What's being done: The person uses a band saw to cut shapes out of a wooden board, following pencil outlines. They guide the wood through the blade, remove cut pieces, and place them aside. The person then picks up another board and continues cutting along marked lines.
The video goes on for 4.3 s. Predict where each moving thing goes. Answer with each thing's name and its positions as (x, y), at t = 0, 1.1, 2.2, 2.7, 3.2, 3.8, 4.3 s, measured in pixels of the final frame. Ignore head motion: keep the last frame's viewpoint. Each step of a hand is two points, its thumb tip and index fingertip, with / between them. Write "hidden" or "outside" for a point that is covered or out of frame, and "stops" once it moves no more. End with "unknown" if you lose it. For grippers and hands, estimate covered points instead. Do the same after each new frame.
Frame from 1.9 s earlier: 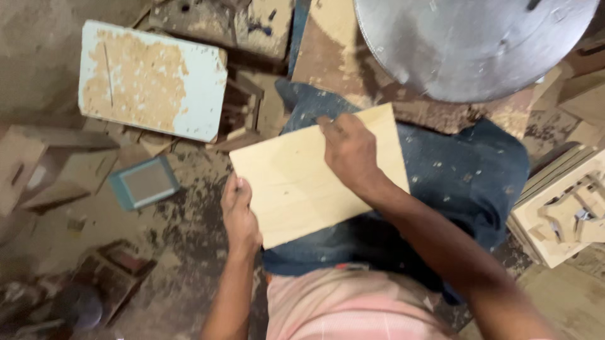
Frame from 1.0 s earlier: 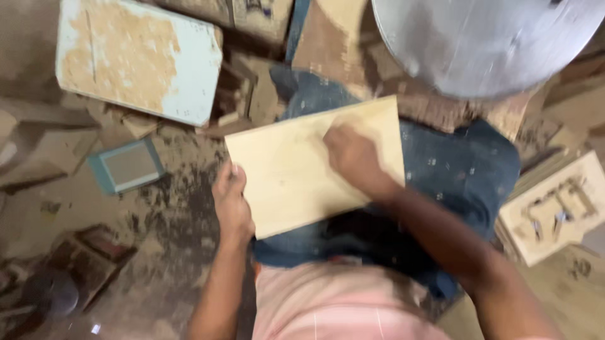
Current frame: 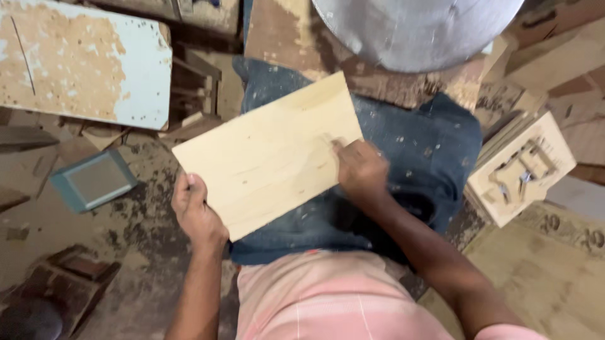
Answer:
plywood board with pencil outlines: (271, 156) (288, 160) (435, 74) (497, 151) (454, 79) (470, 3) outside
small dark sandpaper strip: (336, 144) (141, 111) (126, 92) stops
left hand: (192, 169)/(207, 170) (135, 102)/(142, 101) (182, 24)/(234, 5) outside outside outside outside
right hand: (322, 184)/(323, 189) (305, 190)/(300, 144) (458, 144)/(461, 141) (523, 188)/(508, 167) (497, 102)/(471, 86) (511, 15)/(480, 11) (509, 9)/(478, 11)

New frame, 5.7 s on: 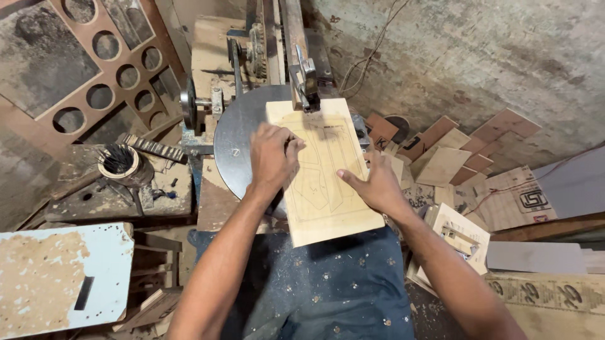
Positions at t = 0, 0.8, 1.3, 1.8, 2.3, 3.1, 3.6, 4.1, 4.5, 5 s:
plywood board with pencil outlines: (324, 170) (319, 174) (319, 174) (319, 174) (319, 174) (264, 167) (263, 145) stops
left hand: (301, 141)/(297, 142) (293, 144)/(281, 130) (304, 152)/(295, 129) (292, 147)/(296, 136) (275, 152)/(280, 124) (272, 168)/(257, 136) (266, 147)/(269, 123) (272, 149)/(275, 122) (274, 153)/(276, 122) (277, 151)/(279, 121)
right hand: (340, 176)/(365, 155) (325, 163)/(312, 145) (292, 67)/(309, 76) (284, 106)/(309, 59) (303, 113)/(300, 114) (331, 264)/(329, 270) (355, 189)/(363, 175) (347, 185)/(355, 160) (349, 183)/(354, 160) (352, 181)/(356, 161)

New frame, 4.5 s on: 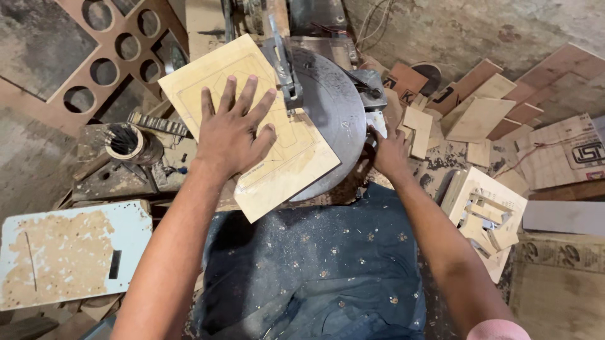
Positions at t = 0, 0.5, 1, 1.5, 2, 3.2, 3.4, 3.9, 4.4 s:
plywood board with pencil outlines: (250, 127) (251, 127) (251, 126) (253, 126) (247, 119) (243, 118) (243, 120) (241, 116) (240, 114)
left hand: (270, 129)/(271, 93) (273, 127)/(274, 91) (273, 125)/(275, 90) (270, 127)/(269, 90) (298, 186)/(247, 140) (307, 185)/(249, 142) (307, 185)/(249, 143) (301, 184)/(249, 142) (301, 182)/(250, 139)
right hand: (364, 151)/(369, 124) (367, 148)/(371, 125) (370, 143)/(375, 128) (304, 120)/(300, 99) (307, 118)/(299, 95) (309, 120)/(304, 107) (310, 120)/(306, 108) (310, 119)/(305, 110) (310, 115)/(304, 91)

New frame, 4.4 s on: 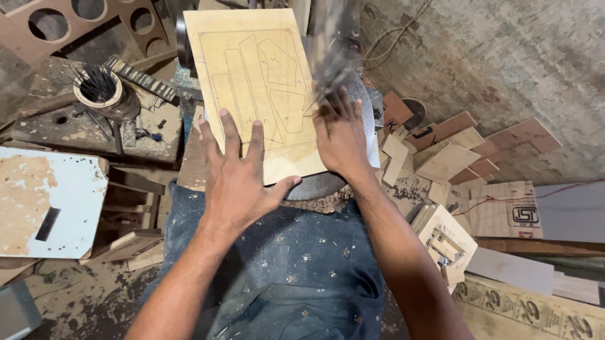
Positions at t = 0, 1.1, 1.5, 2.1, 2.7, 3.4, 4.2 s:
plywood board with pencil outlines: (256, 94) (263, 88) (266, 86) (268, 82) (265, 86) (252, 96) (244, 125)
left hand: (295, 181)/(254, 123) (289, 174)/(252, 112) (289, 170)/(252, 108) (288, 167)/(254, 101) (291, 167)/(251, 110) (288, 187)/(255, 135) (314, 212)/(294, 171)
right hand: (318, 117)/(317, 91) (312, 115)/(317, 110) (313, 111)/(326, 92) (315, 113)/(318, 104) (304, 149)/(319, 125) (309, 147)/(322, 118) (312, 134)/(317, 121)

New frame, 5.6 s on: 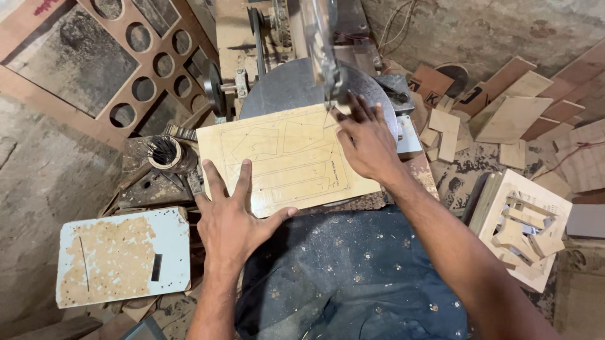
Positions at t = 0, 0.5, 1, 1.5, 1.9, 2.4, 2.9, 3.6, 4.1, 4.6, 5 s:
plywood board with pencil outlines: (291, 159) (291, 157) (289, 155) (292, 158) (298, 164) (304, 176) (317, 175) (332, 174) (333, 171) stops
left hand: (292, 212)/(244, 165) (294, 210)/(245, 163) (293, 205)/(245, 158) (306, 211)/(250, 168) (314, 218)/(257, 179) (291, 131)/(282, 99) (299, 137)/(304, 109) (307, 147)/(296, 118) (312, 154)/(297, 122) (338, 250)/(315, 208) (337, 250)/(315, 205)
right hand: (341, 131)/(333, 113) (342, 130)/(338, 120) (341, 126)/(341, 123) (342, 126)/(340, 83) (347, 123)/(337, 97) (339, 119)/(348, 117) (360, 115)/(365, 92) (342, 124)/(350, 99) (338, 120)/(340, 92) (343, 122)/(338, 94) (339, 117)/(338, 90)

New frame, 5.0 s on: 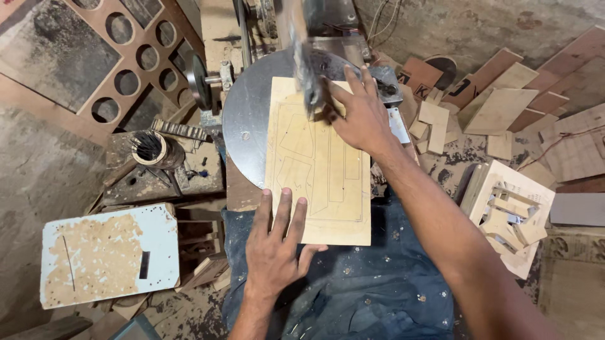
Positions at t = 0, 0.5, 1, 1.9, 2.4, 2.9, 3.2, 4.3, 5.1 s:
plywood board with pencil outlines: (319, 161) (318, 158) (316, 156) (318, 149) (319, 145) (318, 143) (319, 140) (318, 130) (319, 124)
left hand: (325, 244)/(302, 199) (322, 240)/(301, 197) (321, 238)/(299, 194) (321, 233)/(297, 186) (322, 228)/(298, 183) (324, 224)/(300, 179) (325, 220)/(300, 176) (341, 208)/(310, 170) (349, 195)/(317, 164)
right hand: (326, 110)/(325, 82) (326, 109)/(323, 81) (322, 102)/(324, 77) (326, 97)/(336, 69) (329, 98)/(346, 58) (337, 105)/(333, 75) (341, 97)/(334, 69) (324, 72)/(326, 53) (311, 64)/(334, 49)

